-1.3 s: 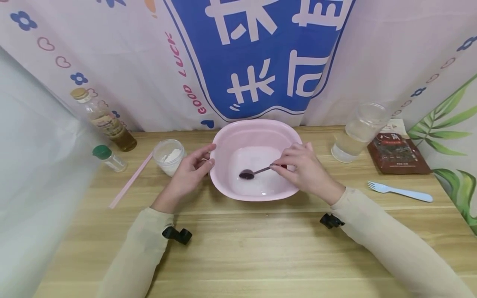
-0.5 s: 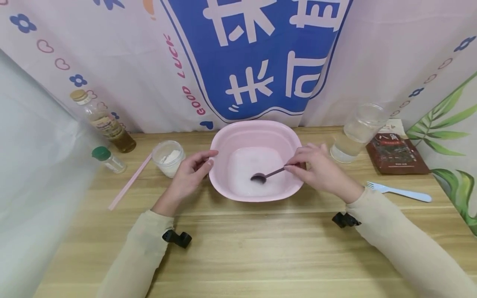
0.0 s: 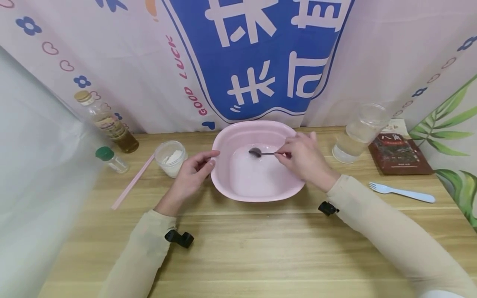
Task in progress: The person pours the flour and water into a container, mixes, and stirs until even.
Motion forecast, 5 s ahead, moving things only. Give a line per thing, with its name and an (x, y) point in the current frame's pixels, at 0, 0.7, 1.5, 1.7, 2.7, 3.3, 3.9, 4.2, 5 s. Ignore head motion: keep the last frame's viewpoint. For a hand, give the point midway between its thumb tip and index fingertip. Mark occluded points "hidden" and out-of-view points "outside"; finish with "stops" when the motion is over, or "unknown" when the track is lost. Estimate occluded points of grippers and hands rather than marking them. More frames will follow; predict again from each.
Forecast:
dark brown spoon: (269, 154) (257, 170) (279, 168) (264, 178) (269, 164) (289, 163) (273, 165) (277, 173) (284, 172)
right hand: (270, 156) (264, 168) (284, 165) (270, 177) (268, 168) (290, 163) (275, 169) (282, 173) (287, 170)

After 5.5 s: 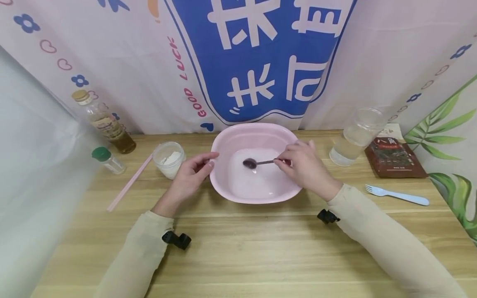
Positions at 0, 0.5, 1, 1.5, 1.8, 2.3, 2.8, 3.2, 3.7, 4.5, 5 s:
dark brown spoon: (264, 162) (273, 156) (254, 178) (278, 178) (262, 179) (267, 158) (269, 157) (254, 172) (280, 173) (256, 176) (282, 162)
right hand: (269, 163) (270, 160) (261, 181) (285, 175) (269, 177) (269, 160) (267, 161) (258, 178) (284, 169) (262, 178) (285, 162)

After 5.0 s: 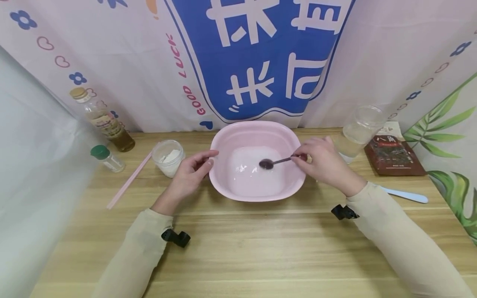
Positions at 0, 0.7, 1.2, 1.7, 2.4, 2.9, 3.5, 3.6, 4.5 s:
dark brown spoon: (281, 161) (288, 163) (264, 169) (287, 155) (271, 181) (282, 157) (262, 180) (259, 179) (291, 163)
right hand: (285, 160) (292, 162) (271, 168) (288, 157) (277, 177) (282, 159) (266, 178) (263, 176) (293, 159)

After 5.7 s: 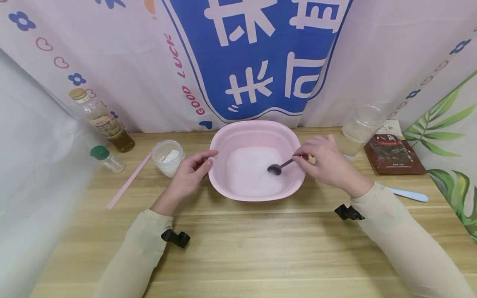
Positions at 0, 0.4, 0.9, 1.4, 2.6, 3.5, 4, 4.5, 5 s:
dark brown spoon: (288, 162) (268, 168) (277, 151) (261, 165) (269, 168) (281, 162) (283, 160) (271, 172) (273, 162)
right hand: (287, 160) (271, 166) (278, 153) (264, 167) (273, 167) (284, 156) (285, 156) (276, 164) (276, 156)

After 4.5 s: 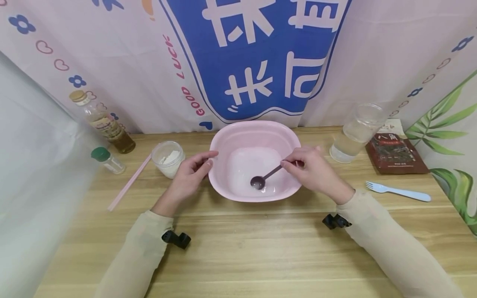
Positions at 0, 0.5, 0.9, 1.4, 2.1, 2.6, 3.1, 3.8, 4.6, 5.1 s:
dark brown spoon: (271, 172) (273, 162) (265, 166) (282, 157) (266, 166) (267, 156) (259, 177) (286, 148) (264, 170) (285, 154)
right hand: (276, 165) (276, 157) (268, 159) (285, 151) (272, 165) (268, 160) (269, 177) (285, 148) (270, 171) (285, 158)

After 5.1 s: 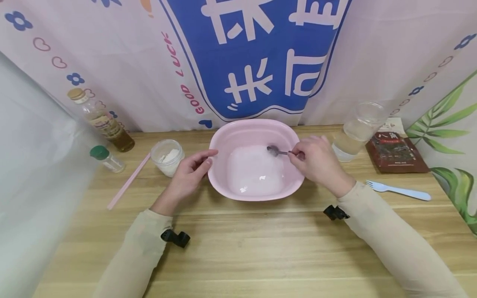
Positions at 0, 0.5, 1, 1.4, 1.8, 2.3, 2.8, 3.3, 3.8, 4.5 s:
dark brown spoon: (285, 153) (261, 172) (283, 158) (283, 157) (257, 176) (256, 158) (284, 153) (267, 177) (281, 148) (255, 177)
right hand: (285, 157) (267, 173) (287, 160) (285, 160) (261, 176) (260, 160) (286, 150) (273, 171) (280, 151) (261, 177)

